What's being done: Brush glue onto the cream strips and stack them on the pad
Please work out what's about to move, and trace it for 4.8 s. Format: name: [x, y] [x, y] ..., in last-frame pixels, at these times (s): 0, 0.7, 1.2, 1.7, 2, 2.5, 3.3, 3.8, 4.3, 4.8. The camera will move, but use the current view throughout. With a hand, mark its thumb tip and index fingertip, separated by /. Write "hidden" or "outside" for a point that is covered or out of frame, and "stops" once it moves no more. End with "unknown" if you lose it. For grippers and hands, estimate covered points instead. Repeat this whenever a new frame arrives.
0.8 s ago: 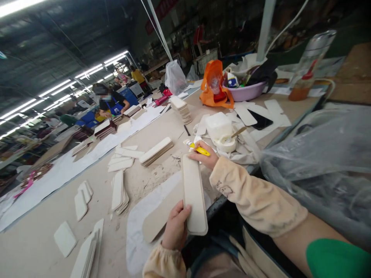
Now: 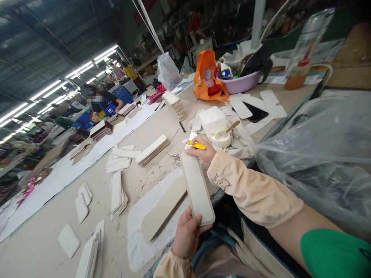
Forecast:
yellow glue brush: [196, 145] [194, 147] [194, 148] [193, 148] [192, 149] [166, 133] [168, 133] [184, 165] [152, 212] [155, 207]
cream strip with beige backing: [198, 188] [196, 191] [194, 188] [193, 192] [175, 188] [146, 152] [151, 148] stops
left hand: [203, 214]/[203, 203] [200, 218]/[203, 206] [197, 216]/[199, 204] [190, 214]/[193, 207] [161, 209]/[162, 214] [131, 160]/[130, 163] [133, 158]/[132, 159] [148, 238]/[138, 216] [154, 237]/[141, 216] [154, 235]/[136, 216]

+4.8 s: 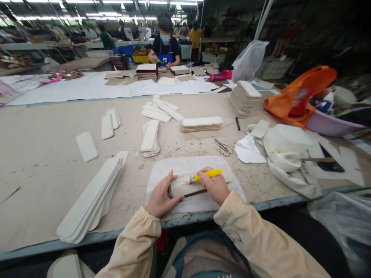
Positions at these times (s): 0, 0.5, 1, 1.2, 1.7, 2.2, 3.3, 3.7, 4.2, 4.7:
yellow glue brush: [202, 175] [243, 168] [195, 185] [208, 182] [246, 181] [197, 210] [211, 184] [201, 181] [242, 171] [216, 198]
right hand: [200, 171]/[200, 178] [238, 166]/[237, 171] [192, 180]/[193, 185] [204, 178]/[204, 184] [237, 178]/[235, 176] [195, 204]/[194, 206] [203, 181]/[204, 187] [197, 178]/[197, 183] [236, 167]/[235, 172] [214, 193]/[210, 192]

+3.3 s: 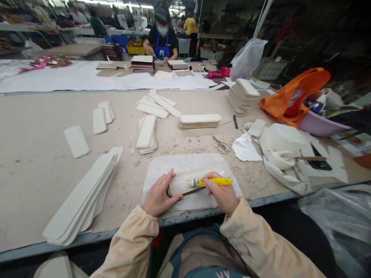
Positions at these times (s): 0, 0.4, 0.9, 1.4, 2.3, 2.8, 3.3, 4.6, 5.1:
yellow glue brush: [210, 182] [200, 179] [240, 168] [215, 196] [211, 207] [246, 190] hidden [252, 195] [244, 170]
long cream strip: hidden hidden hidden hidden hidden hidden [93, 184] [208, 214] [205, 180]
right hand: [202, 179]/[203, 185] [196, 175]/[195, 181] [235, 165]/[233, 170] [213, 191]/[209, 190] [213, 202]/[208, 201] [235, 187]/[233, 183] unknown

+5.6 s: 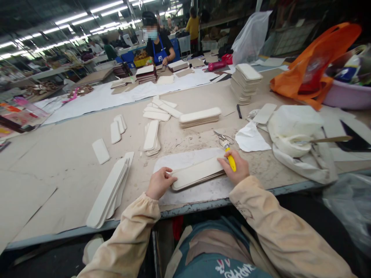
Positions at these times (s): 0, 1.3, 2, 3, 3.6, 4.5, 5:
yellow glue brush: [230, 158] [215, 171] [238, 152] [285, 129] [279, 133] [272, 134] [252, 128]
long cream strip: [198, 173] [192, 174] [198, 172] [246, 176] [251, 176] [243, 179] [213, 143]
left hand: [176, 178]/[172, 173] [176, 177]/[174, 174] [177, 176]/[176, 169] [236, 170]/[227, 166] [244, 177]/[249, 183] [240, 198]/[239, 196] [195, 144]/[190, 150]
right hand: [219, 159]/[226, 158] [207, 180]/[209, 171] [225, 157]/[233, 153] [271, 134]/[276, 131] [266, 135]/[271, 132] [260, 138]/[265, 135] [243, 126]/[246, 128]

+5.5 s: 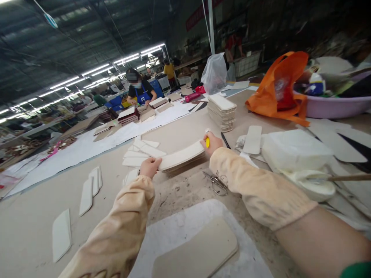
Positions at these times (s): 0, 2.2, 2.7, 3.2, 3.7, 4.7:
yellow glue brush: [208, 141] hidden hidden [328, 265] outside [254, 248]
left hand: [162, 159]/[159, 165] outside/[156, 270] outside/[153, 276] outside/[144, 272] outside/[141, 272] outside/[143, 270]

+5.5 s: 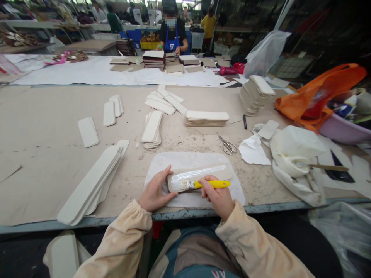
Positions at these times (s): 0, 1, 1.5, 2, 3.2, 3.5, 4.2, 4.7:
yellow glue brush: [205, 185] [242, 181] [225, 176] [249, 179] hidden hidden [270, 194] [263, 192]
long cream strip: [90, 182] [90, 182] [90, 182] [90, 182] [96, 174] [99, 172] [166, 188] [218, 207]
left hand: [175, 192]/[170, 166] [174, 190]/[171, 167] [174, 190]/[171, 167] [174, 190]/[172, 168] [92, 181]/[85, 174] [90, 184]/[83, 180] [150, 202]/[150, 198] [199, 218]/[197, 214]
right hand: [203, 180]/[202, 187] [240, 176]/[236, 180] [223, 173]/[220, 176] [242, 174]/[239, 176] unknown

